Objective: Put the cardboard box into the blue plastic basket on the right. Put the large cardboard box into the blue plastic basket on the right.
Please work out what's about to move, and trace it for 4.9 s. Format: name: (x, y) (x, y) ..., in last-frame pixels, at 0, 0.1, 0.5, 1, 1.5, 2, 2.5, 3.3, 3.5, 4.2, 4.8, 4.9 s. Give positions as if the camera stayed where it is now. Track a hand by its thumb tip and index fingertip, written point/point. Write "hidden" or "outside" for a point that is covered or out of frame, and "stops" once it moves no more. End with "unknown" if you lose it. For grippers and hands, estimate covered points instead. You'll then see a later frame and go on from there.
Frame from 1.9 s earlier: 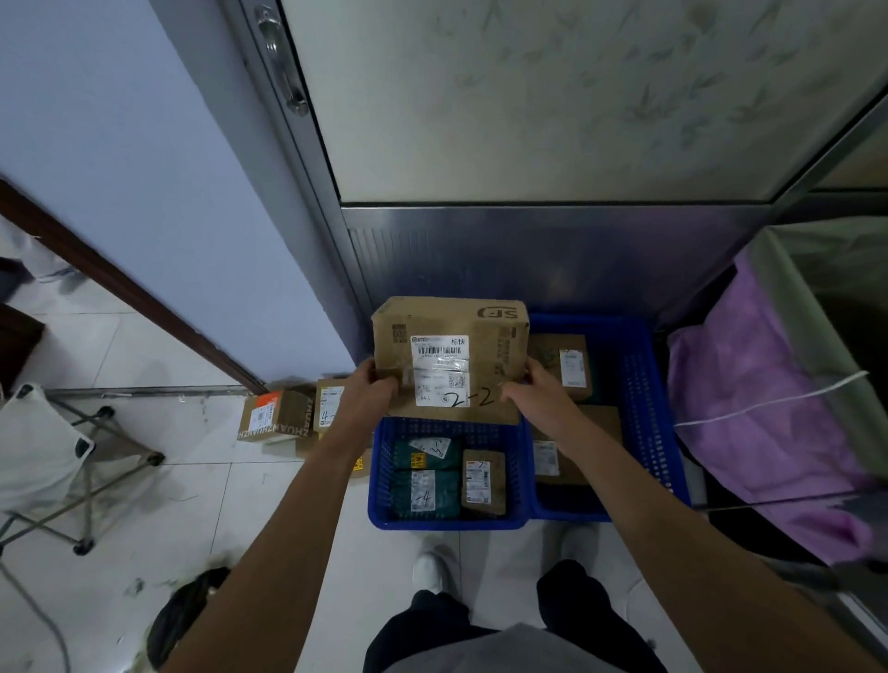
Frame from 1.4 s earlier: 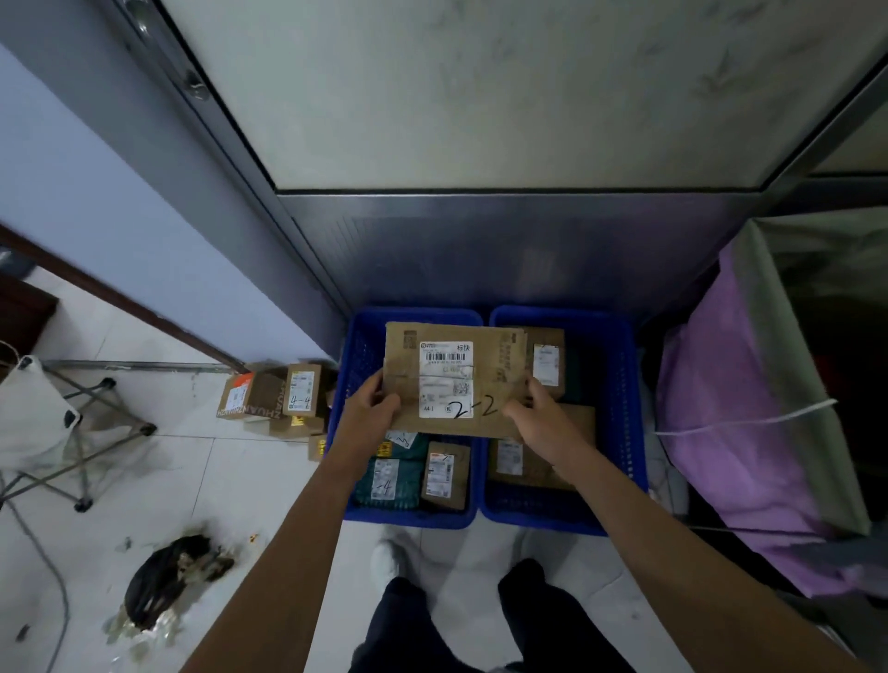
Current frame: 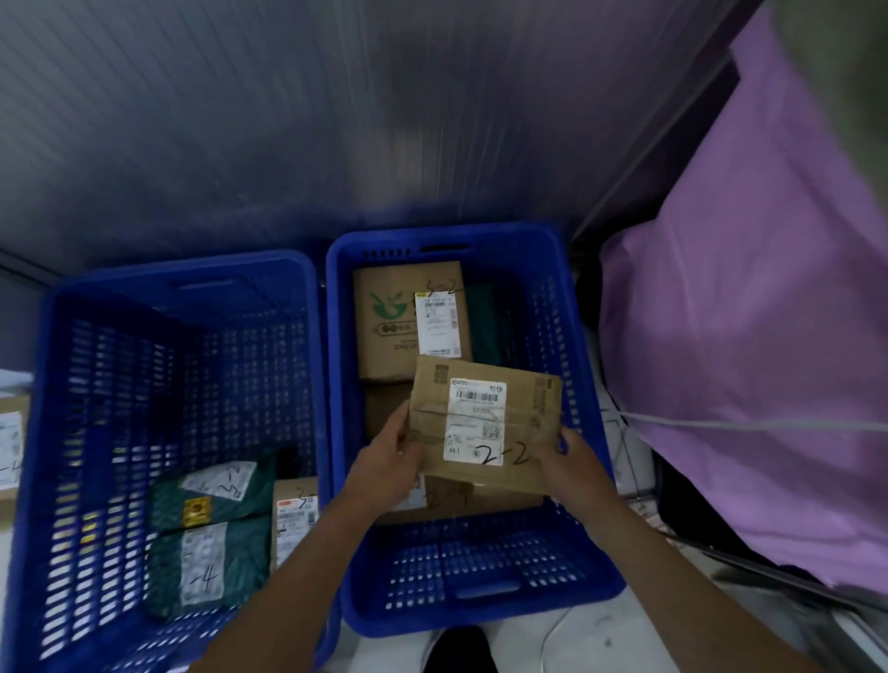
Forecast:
flat cardboard box marked 2-2: (484, 423) (497, 414) (524, 344) (521, 323) (504, 314) stops
left hand: (422, 440)/(420, 391) (434, 415)/(437, 372) (495, 302)/(494, 271) (498, 308)/(494, 262) (482, 367)/(494, 325) (481, 366)/(492, 331) (442, 353)/(444, 317) outside unknown
right hand: (524, 434)/(528, 430) (527, 428)/(533, 439) (533, 383)/(525, 400) (522, 361)/(515, 375) (513, 334)/(509, 347) (501, 337)/(502, 356) (492, 362)/(491, 386) outside unknown

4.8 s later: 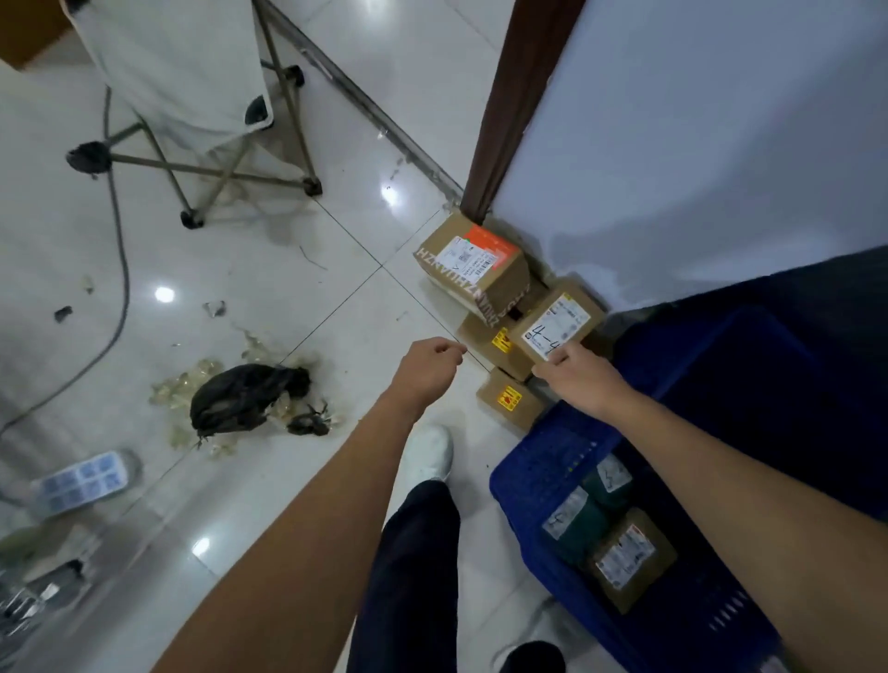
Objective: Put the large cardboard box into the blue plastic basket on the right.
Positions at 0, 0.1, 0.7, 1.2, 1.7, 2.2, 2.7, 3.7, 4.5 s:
large cardboard box with orange patch: (473, 266) (473, 266) (468, 276) (471, 292) (700, 393) outside outside outside outside
left hand: (457, 353)/(470, 355) (450, 345)/(462, 347) (462, 297)/(466, 300) (439, 309)/(443, 312) (652, 455)/(638, 460) outside unknown
right hand: (532, 366)/(545, 368) (517, 348)/(530, 344) (497, 266)/(507, 262) (508, 282)/(507, 267) outside unknown

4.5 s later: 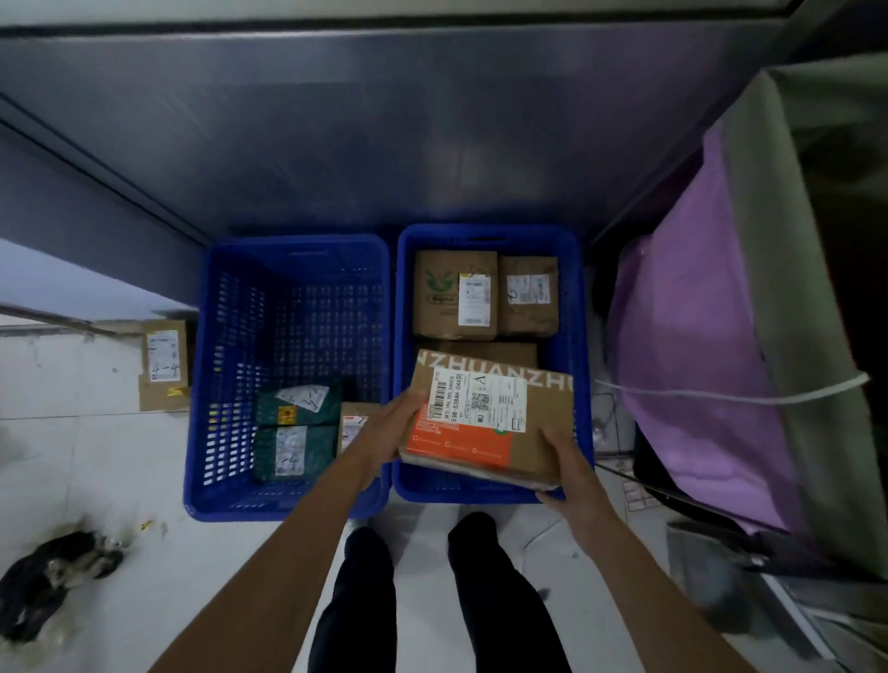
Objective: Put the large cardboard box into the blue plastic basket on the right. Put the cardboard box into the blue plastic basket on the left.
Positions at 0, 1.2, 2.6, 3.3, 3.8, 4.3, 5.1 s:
large cardboard box with orange patch: (488, 419) (461, 364) stops
left hand: (424, 389)/(438, 404) (437, 399)/(431, 361) (328, 405)/(318, 343) outside outside outside outside
right hand: (544, 428)/(543, 428) (498, 390)/(509, 358) (490, 451)/(491, 458) (269, 524)/(312, 513) outside/(72, 610) outside (17, 436)/(37, 450)

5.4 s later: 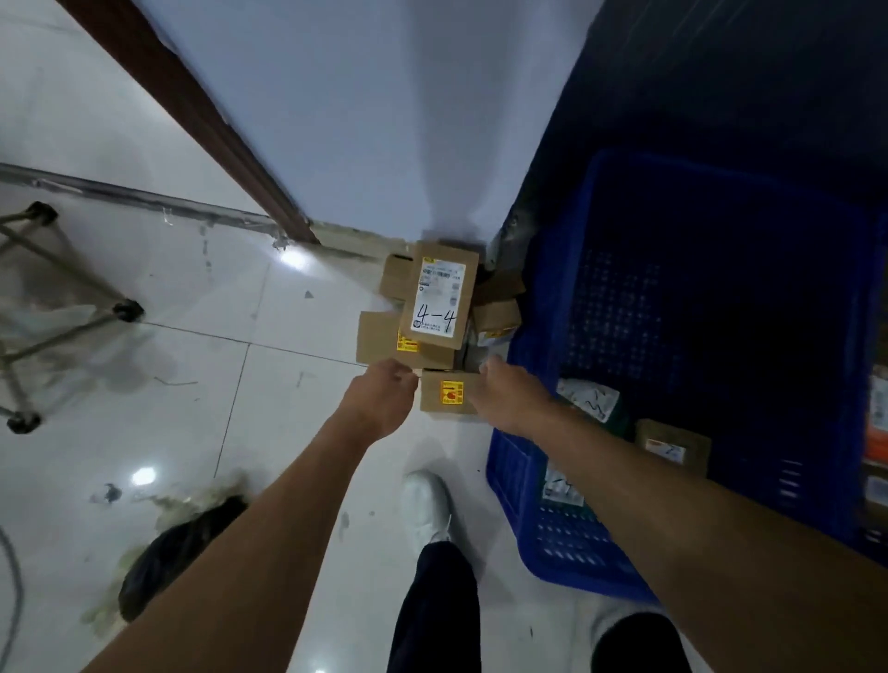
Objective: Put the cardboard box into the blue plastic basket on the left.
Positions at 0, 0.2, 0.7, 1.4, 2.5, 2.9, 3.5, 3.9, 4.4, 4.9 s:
cardboard box with white label marked 4-4: (440, 296) (440, 296) (440, 306) (485, 316) (800, 428) (778, 346) (691, 354) (671, 366) (671, 381) (692, 382)
left hand: (408, 377)/(409, 378) (410, 352)/(397, 353) (418, 347)/(424, 336) (514, 371)/(481, 361) (741, 412)/(747, 405) (807, 321)/(772, 340) (703, 324)/(694, 332) (710, 348)/(673, 327) (685, 414)/(682, 379) (698, 405)/(687, 379)
right hand: (468, 384)/(476, 377) (456, 355)/(476, 328) (452, 337)/(456, 333) (572, 362)/(578, 312) outside outside/(879, 345) (747, 361)/(750, 348) (706, 391)/(717, 379) (681, 424)/(696, 396) (710, 428)/(715, 403)

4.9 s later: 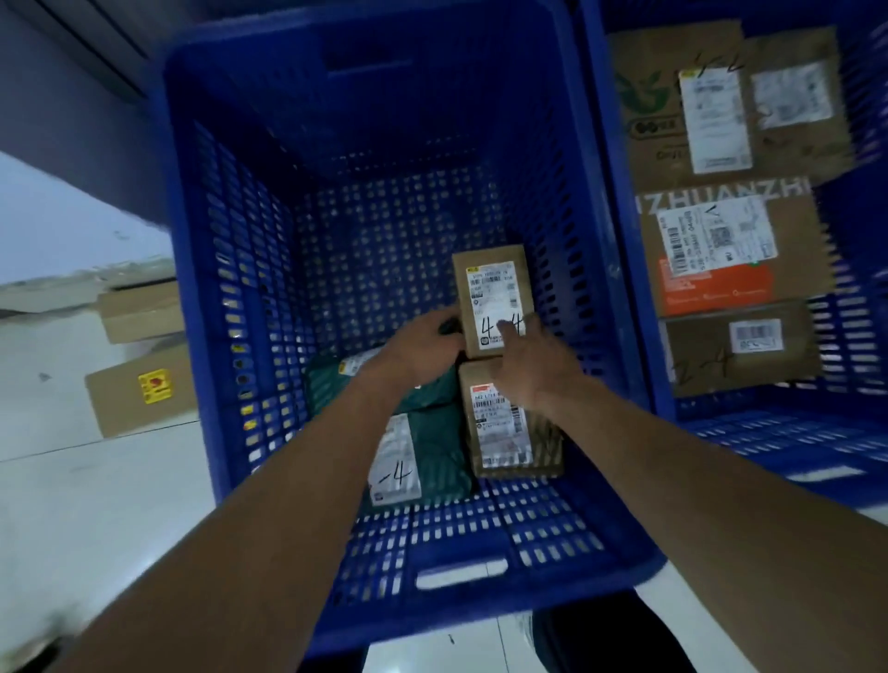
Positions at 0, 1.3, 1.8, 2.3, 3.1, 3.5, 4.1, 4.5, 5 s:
long cardboard box with fragile stickers: (144, 390) (144, 390) (134, 393) (114, 421) outside (82, 418) (349, 435) (398, 409) (366, 288)
left hand: (465, 336)/(458, 305) outside/(30, 469) (100, 443)/(101, 427) (55, 470)/(64, 478) outside outside (140, 418)/(163, 412) (237, 422)/(241, 398) (252, 285)/(219, 239)
right hand: (494, 357)/(504, 320) (30, 449)/(67, 464) (161, 401)/(182, 404) (141, 399)/(175, 389) outside (199, 366)/(258, 346) (507, 351)/(519, 394) (514, 385)/(521, 373) (452, 279)/(467, 252)

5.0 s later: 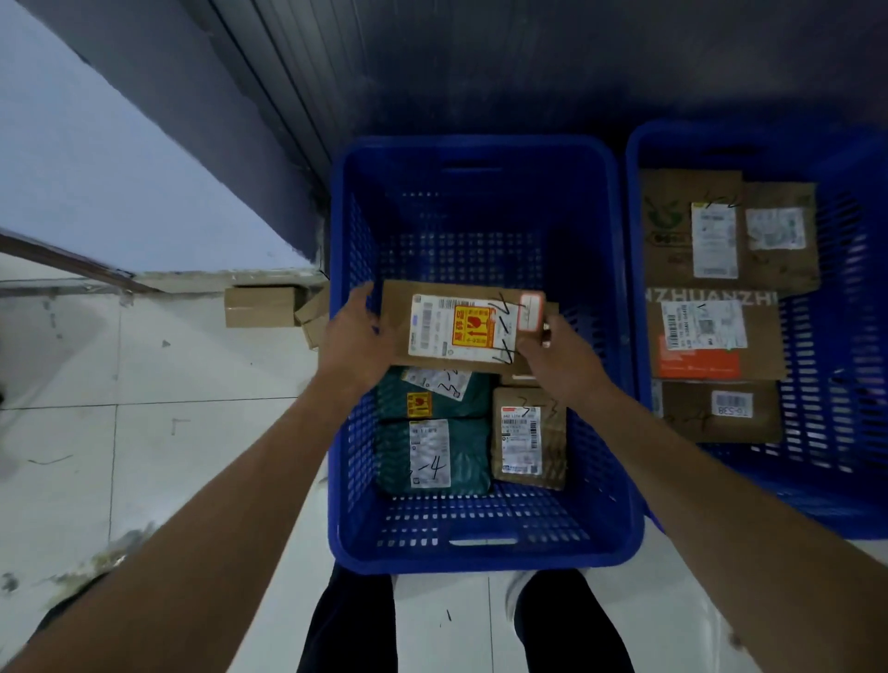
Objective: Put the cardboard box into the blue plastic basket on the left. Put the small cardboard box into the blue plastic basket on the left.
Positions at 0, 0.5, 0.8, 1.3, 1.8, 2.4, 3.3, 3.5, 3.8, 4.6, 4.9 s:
long cardboard box with fragile stickers: (462, 327) (442, 326) (434, 337) (434, 336) (436, 340) (428, 337) stops
small cardboard box with fragile sticker: (308, 417) (308, 417) (308, 417) (308, 417) (308, 417) (308, 417) (308, 417) (308, 417) (304, 418) (286, 417) (245, 405)
left hand: (396, 316)/(374, 281) (400, 328)/(390, 279) (408, 349)/(389, 308) (407, 358)/(397, 320) (404, 354)/(399, 311) (429, 361)/(419, 322) (213, 456)/(218, 443) (231, 454)/(235, 438) (263, 449)/(258, 437) (263, 443)/(264, 429) (223, 436)/(226, 430)
right hand: (520, 331)/(530, 313) (473, 328)/(497, 292) (467, 335)/(482, 298) (459, 343)/(470, 310) (459, 349)/(471, 308) (453, 365)/(475, 321) (246, 384)/(237, 356) (243, 391)/(255, 378) (298, 392)/(327, 375) (289, 398)/(315, 385) (248, 394)/(272, 369)

